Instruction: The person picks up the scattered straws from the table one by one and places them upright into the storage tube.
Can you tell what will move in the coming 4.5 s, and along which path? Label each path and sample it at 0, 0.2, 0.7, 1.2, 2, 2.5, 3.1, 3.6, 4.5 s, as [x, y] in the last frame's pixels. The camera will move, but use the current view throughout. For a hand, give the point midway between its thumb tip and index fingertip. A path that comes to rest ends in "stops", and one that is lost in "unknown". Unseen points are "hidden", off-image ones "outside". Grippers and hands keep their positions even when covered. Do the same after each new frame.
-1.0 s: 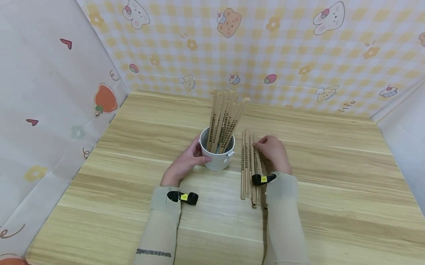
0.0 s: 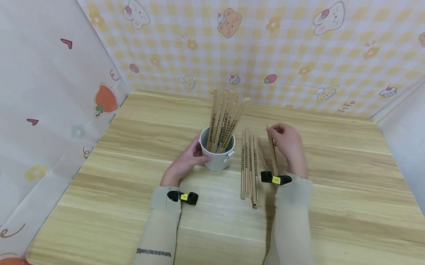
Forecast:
paper-wrapped straw: [274, 160] [276, 156] [292, 124] [298, 117] [265, 118] [239, 127] [234, 127] stops
right hand: [266, 129] [275, 119] [311, 105] [327, 107] [278, 104] [246, 110] [242, 111] [238, 114] [260, 113]

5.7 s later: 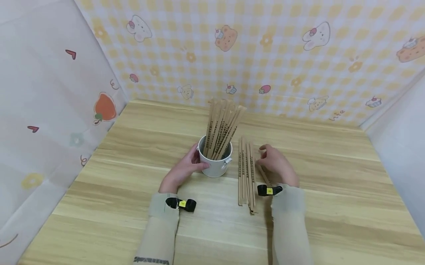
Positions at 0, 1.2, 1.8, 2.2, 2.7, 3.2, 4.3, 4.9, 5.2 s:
paper-wrapped straw: [268, 180] [269, 177] [274, 170] [275, 142] [288, 124] [265, 127] [231, 134] stops
right hand: [257, 155] [260, 165] [261, 154] [277, 125] [308, 117] [277, 118] [237, 130] [232, 134] [234, 134]

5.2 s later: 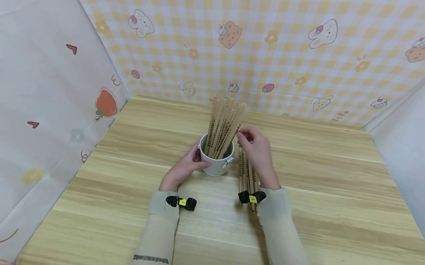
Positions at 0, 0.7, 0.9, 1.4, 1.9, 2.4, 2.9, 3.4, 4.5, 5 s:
paper-wrapped straw: [256, 176] [256, 176] [256, 176] [256, 176] [256, 176] [255, 175] [258, 174] [265, 158] [294, 124] [275, 124]
right hand: [236, 133] [255, 132] [257, 133] [255, 143] [254, 151] [251, 157] [252, 156] [262, 142] [306, 121] [287, 120]

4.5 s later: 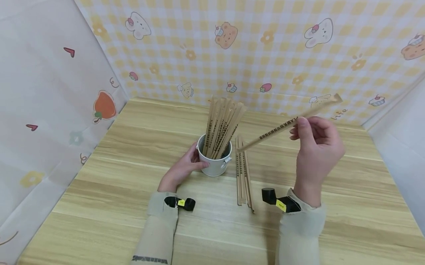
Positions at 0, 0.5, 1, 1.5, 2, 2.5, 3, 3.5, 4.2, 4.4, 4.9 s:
paper-wrapped straw: [290, 123] [271, 123] [250, 128] [238, 132] [234, 133] [233, 133] [233, 132] [231, 132] [231, 132] [231, 132] hidden
right hand: [301, 120] [283, 119] [257, 122] [243, 127] [237, 130] [236, 131] [235, 132] [235, 133] [245, 141] [245, 144] [245, 149]

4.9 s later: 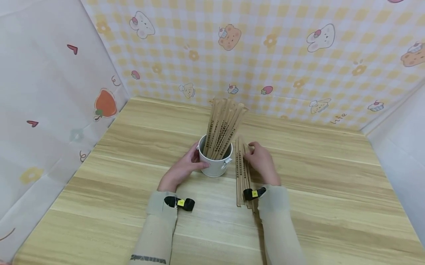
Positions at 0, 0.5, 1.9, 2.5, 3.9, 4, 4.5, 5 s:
paper-wrapped straw: [249, 177] [251, 177] [264, 156] [267, 137] [246, 135] [243, 135] [236, 135] [233, 137]
right hand: [245, 150] [247, 154] [269, 130] [284, 124] [255, 125] [251, 127] [239, 132] [235, 135]

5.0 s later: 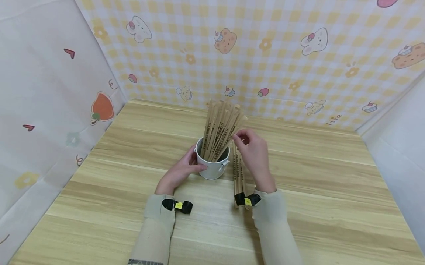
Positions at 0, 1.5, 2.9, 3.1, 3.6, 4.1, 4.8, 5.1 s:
paper-wrapped straw: [242, 175] [242, 175] [241, 176] [241, 176] [244, 174] [245, 172] [259, 147] [272, 138]
right hand: [233, 137] [242, 146] [236, 158] [236, 160] [242, 164] [245, 158] [265, 131] [281, 125]

